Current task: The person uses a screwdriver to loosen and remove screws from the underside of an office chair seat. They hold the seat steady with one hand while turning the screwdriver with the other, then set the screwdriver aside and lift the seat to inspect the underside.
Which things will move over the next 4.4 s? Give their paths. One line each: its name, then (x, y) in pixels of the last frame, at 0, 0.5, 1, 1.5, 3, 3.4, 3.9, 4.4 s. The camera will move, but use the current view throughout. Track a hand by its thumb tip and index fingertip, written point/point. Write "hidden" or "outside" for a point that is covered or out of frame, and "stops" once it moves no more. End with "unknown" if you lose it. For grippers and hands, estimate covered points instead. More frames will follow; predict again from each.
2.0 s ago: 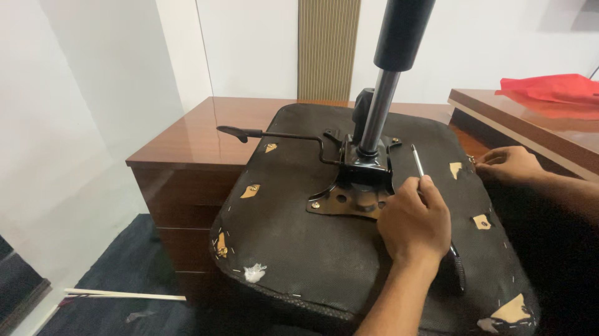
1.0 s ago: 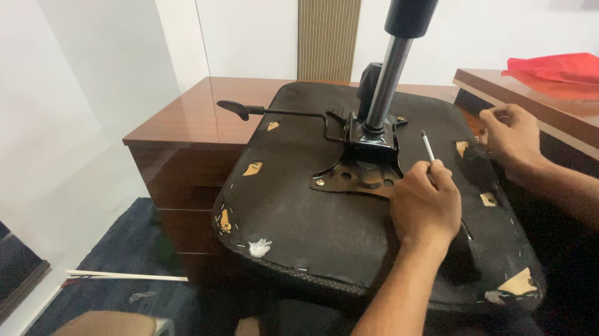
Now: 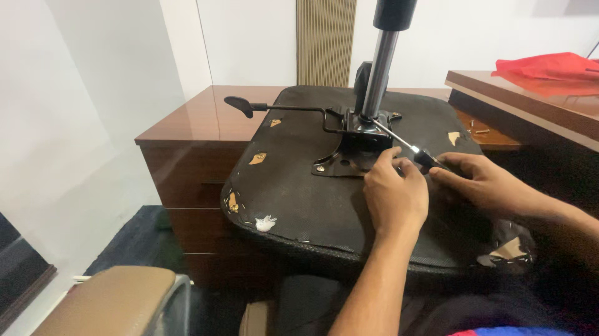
black office chair seat with gas lift: (367, 177) (367, 177) (363, 183) (377, 177) (382, 171) (376, 166) stops
black-handled screwdriver: (418, 154) (413, 179) (414, 178) (452, 153) (455, 170) (491, 153) (545, 165) (490, 177)
left hand: (406, 159)/(399, 149) (378, 192)/(362, 155) (385, 295)/(363, 207) (428, 276)/(401, 203) (294, 164)/(280, 186) (306, 168)/(298, 196) (305, 172)/(299, 197) (303, 167)/(299, 186)
right hand: (432, 172)/(424, 177) (419, 202)/(432, 191) (421, 202)/(432, 180) (455, 176)/(472, 174) (463, 196)/(466, 182) (492, 176)/(495, 174) (501, 181)/(504, 195) (454, 209)/(469, 183)

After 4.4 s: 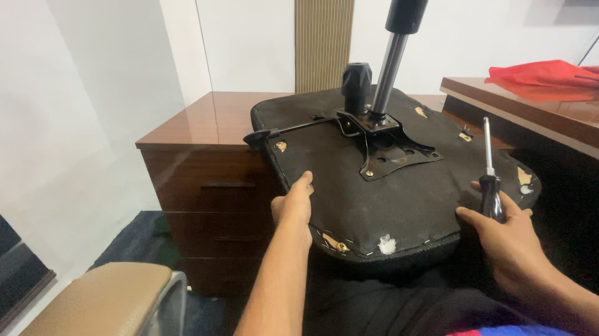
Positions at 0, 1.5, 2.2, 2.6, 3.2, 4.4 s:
black office chair seat with gas lift: (384, 170) (383, 164) (381, 169) (386, 167) (392, 173) (402, 160)
black-handled screwdriver: (490, 177) (497, 123) (510, 161) (510, 153) (475, 149) (483, 162)
left hand: (310, 173)/(302, 192) (396, 211)/(369, 240) (392, 211)/(384, 243) (387, 220)/(402, 242) (408, 253)/(396, 200) (479, 236)/(427, 202)
right hand: (458, 209)/(470, 184) (483, 152)/(479, 145) (490, 190)/(493, 189) (494, 184)/(497, 171) (500, 171)/(503, 159) (509, 137)/(531, 103)

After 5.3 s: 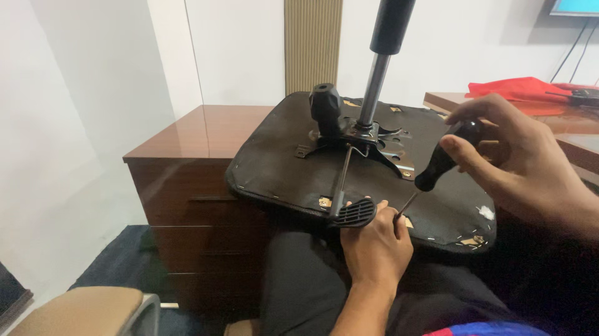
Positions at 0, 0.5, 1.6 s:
black-handled screwdriver: (426, 181) (436, 183) (439, 181)
left hand: (401, 219)/(394, 223) (405, 222)/(396, 220) (420, 249)/(400, 215)
right hand: (446, 145)/(451, 120) (478, 132)/(471, 131) (476, 135)/(477, 122)

